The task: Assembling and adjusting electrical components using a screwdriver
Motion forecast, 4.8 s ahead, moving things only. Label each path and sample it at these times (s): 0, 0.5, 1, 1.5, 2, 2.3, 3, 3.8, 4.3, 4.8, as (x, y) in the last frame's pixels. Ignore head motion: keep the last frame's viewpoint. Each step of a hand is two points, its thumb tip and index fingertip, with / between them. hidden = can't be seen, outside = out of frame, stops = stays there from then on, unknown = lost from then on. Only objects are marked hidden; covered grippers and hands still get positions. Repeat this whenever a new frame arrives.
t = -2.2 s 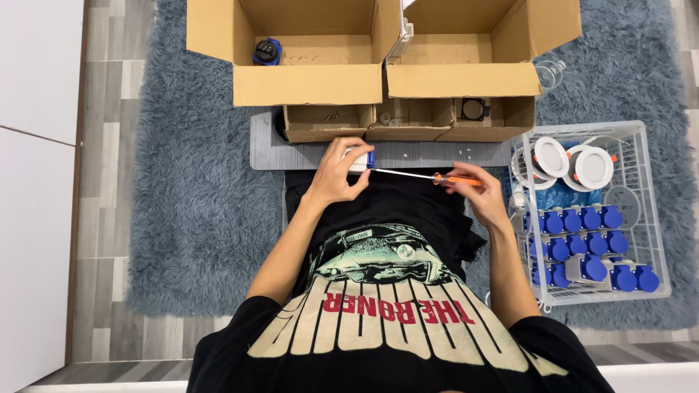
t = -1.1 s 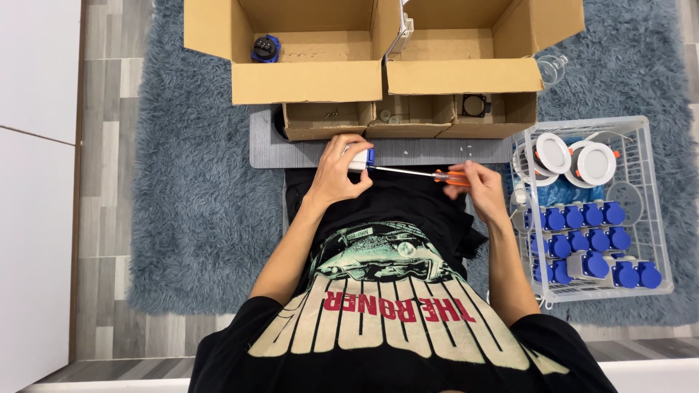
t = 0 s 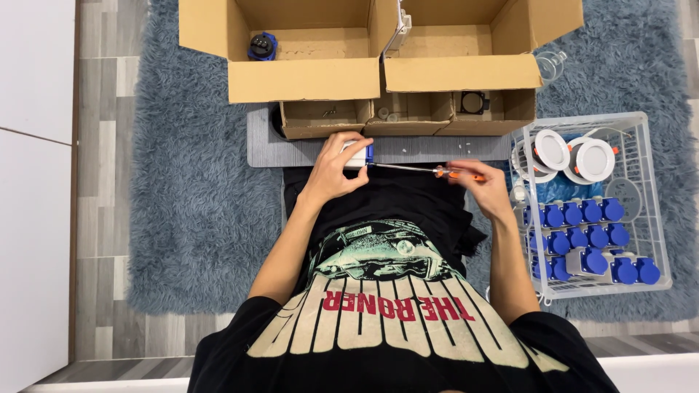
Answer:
left hand: (366, 169)/(371, 142) (367, 169)/(372, 141) (366, 168)/(372, 140) (367, 168)/(373, 140) (366, 168)/(372, 139) (367, 168)/(372, 139) (368, 166)/(371, 139) (371, 163)/(374, 142) (360, 151)/(364, 149) (329, 121)/(325, 116)
right hand: (452, 176)/(452, 163) (455, 167)/(451, 159) (455, 170)/(453, 163) (456, 173)/(459, 160) (457, 174)/(462, 158) (467, 165)/(464, 158) (460, 174)/(463, 164) (470, 171)/(467, 164) stops

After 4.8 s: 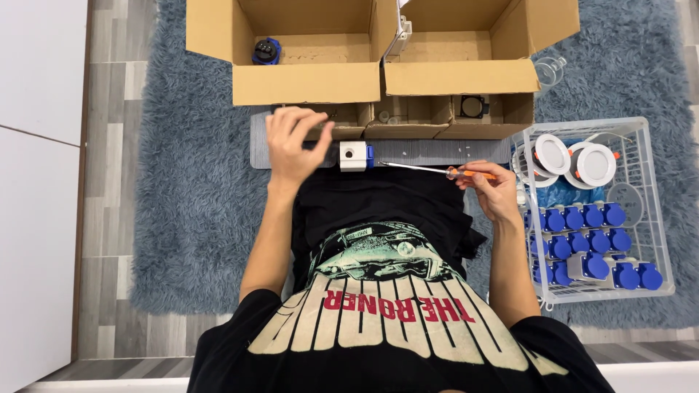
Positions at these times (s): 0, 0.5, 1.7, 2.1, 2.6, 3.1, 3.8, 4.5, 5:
left hand: (330, 122)/(327, 117) (368, 168)/(369, 136) (373, 169)/(370, 167) (372, 168)/(370, 166) (373, 168)/(370, 164) (373, 167)/(370, 163) (373, 162)/(373, 155) stops
right hand: (476, 172)/(469, 166) (475, 174)/(471, 160) (479, 171)/(470, 166) (474, 171)/(466, 166) (474, 170)/(464, 165) (461, 179)/(457, 170) (460, 177)/(461, 168) (462, 171)/(454, 166) (456, 176)/(455, 167)

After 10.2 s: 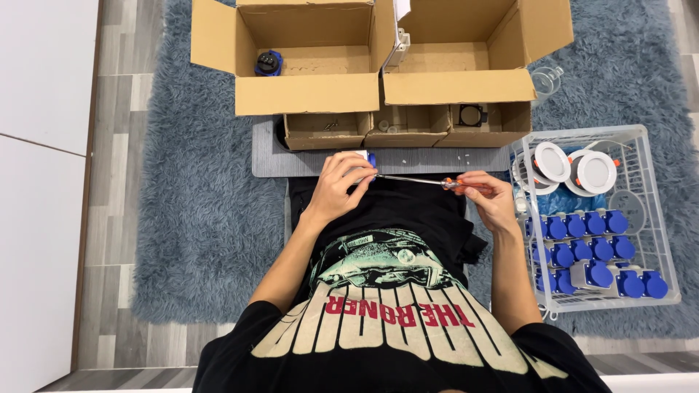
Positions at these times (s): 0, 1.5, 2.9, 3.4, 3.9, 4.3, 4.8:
orange-handled screwdriver: (441, 183) (441, 169) (438, 178) stops
left hand: (371, 175)/(375, 173) (372, 179)/(369, 147) (371, 174)/(371, 167) stops
right hand: (465, 187)/(464, 178) (480, 177)/(474, 166) (474, 178)/(467, 172) (461, 180)/(458, 173) (461, 175)/(456, 171) (467, 171)/(453, 172) (460, 177)/(457, 169)

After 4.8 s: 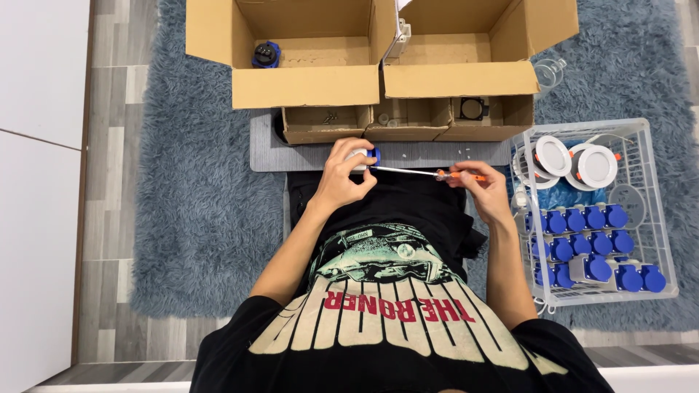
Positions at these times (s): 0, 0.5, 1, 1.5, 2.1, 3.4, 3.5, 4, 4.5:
left hand: (368, 171)/(375, 162) (369, 170)/(375, 161) (374, 162)/(381, 160) (330, 119)/(332, 120) (369, 170)/(370, 141) (372, 168)/(370, 158) stops
right hand: (461, 171)/(459, 163) (466, 172)/(462, 168) (477, 171)/(471, 166) (482, 170)/(474, 166) (478, 178)/(473, 165) (474, 170)/(468, 164) (474, 171)/(467, 166) stops

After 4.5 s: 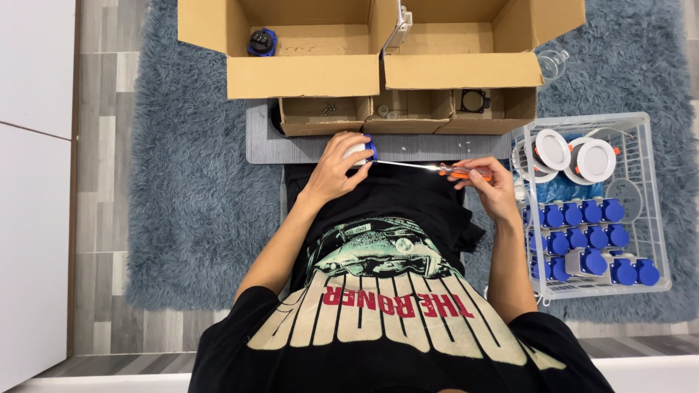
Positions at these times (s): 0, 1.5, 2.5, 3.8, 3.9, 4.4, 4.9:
right hand: (473, 170)/(468, 164) (458, 169)/(453, 163) (463, 167)/(455, 162) (457, 171)/(454, 164) (455, 176)/(456, 165) (456, 167)/(454, 160) (461, 161)/(453, 164)

